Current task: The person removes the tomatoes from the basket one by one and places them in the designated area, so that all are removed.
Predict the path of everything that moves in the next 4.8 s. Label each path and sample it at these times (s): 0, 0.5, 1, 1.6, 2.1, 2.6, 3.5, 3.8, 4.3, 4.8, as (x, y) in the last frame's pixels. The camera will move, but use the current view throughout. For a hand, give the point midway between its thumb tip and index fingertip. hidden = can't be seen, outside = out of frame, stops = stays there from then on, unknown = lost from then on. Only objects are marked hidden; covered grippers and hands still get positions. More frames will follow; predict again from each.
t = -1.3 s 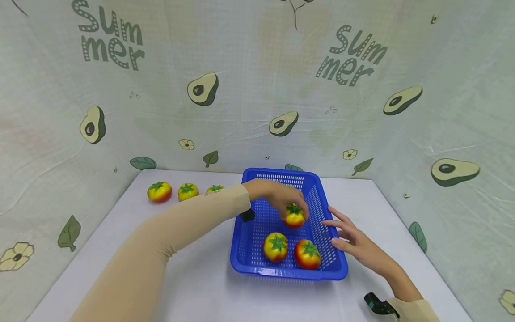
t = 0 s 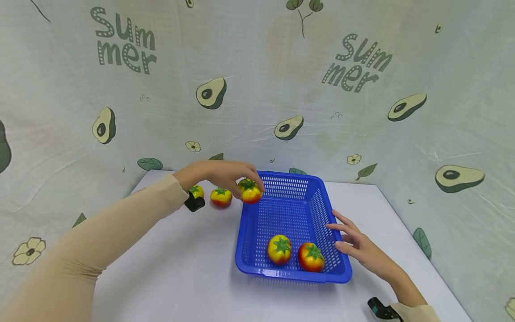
yellow-red tomato: (250, 191) (231, 193) (223, 200) (219, 212) (216, 217) (215, 220) stops
left hand: (253, 198) (233, 198) (225, 205) (221, 219) (218, 224) (217, 227) (219, 225) (218, 224) (228, 209) (261, 219)

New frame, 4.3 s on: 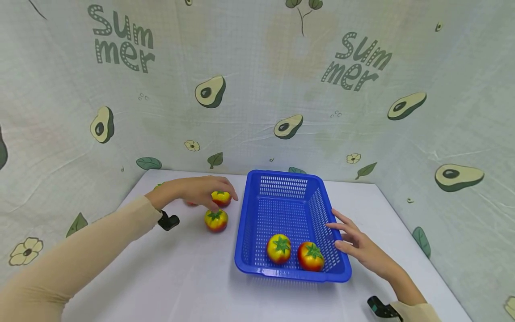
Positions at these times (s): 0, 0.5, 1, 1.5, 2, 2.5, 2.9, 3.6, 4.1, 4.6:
yellow-red tomato: (278, 249) (278, 249) (278, 249) (278, 249) (279, 249) (279, 249) (278, 245) (274, 231) (268, 221) (257, 210)
left hand: (227, 209) (261, 218) (280, 242) (286, 251) (286, 255) (283, 258) (281, 253) (278, 238) (271, 228) (259, 215)

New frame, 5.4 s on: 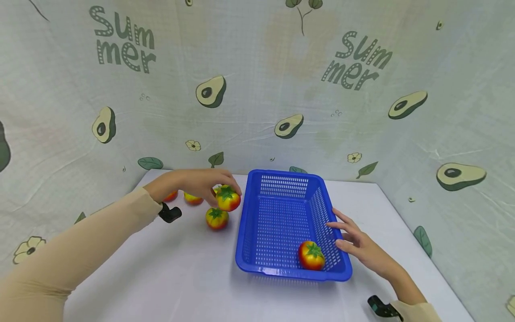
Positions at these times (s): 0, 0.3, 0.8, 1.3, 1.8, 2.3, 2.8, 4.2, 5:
yellow-red tomato: (228, 199) (216, 199) (202, 200) (190, 207) (185, 213) stops
left hand: (228, 204) (217, 204) (202, 204) (190, 212) (186, 218) (186, 219) (187, 219) (218, 205) (288, 226)

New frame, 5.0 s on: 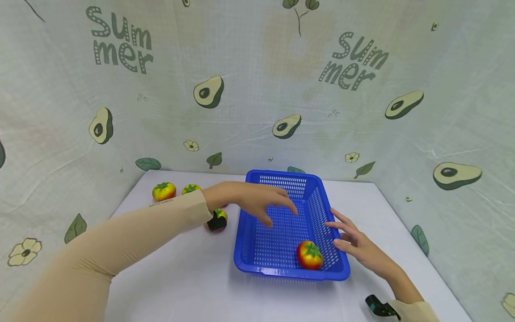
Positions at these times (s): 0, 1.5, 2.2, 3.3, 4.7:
red-yellow tomato: (309, 255) (309, 255) (311, 256) (294, 234) (223, 195)
left hand: (286, 225) (314, 256) (316, 266) (298, 240) (223, 198)

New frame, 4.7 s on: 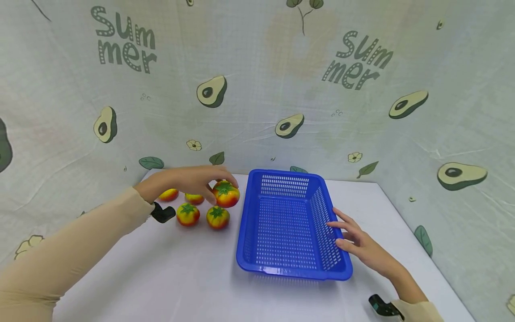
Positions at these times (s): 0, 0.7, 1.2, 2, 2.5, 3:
red-yellow tomato: (226, 194) (186, 195) (171, 199) (160, 207) stops
left hand: (226, 198) (185, 197) (170, 202) (160, 210) stops

